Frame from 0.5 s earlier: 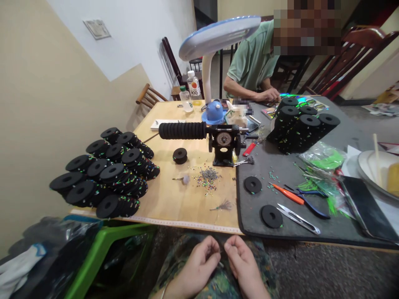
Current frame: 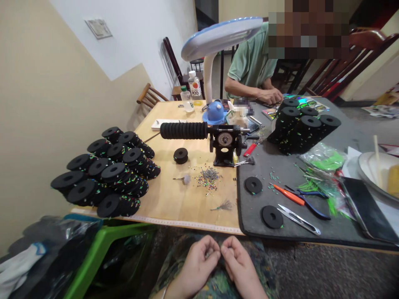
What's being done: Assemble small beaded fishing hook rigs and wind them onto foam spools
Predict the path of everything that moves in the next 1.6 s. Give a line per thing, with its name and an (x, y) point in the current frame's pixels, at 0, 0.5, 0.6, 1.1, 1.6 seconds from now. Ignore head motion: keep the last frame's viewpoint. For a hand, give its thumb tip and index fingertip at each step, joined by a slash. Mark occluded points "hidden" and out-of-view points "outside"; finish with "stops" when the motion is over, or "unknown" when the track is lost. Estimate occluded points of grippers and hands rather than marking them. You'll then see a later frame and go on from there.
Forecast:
left hand: (220, 252)/(217, 256) (216, 247)/(214, 249) (214, 246)/(213, 247) (206, 250)/(206, 253) (216, 243)/(212, 253)
right hand: (224, 244)/(224, 253) (218, 259)/(223, 264) (218, 260)/(223, 265) (222, 247)/(226, 257) (222, 248)/(223, 260)

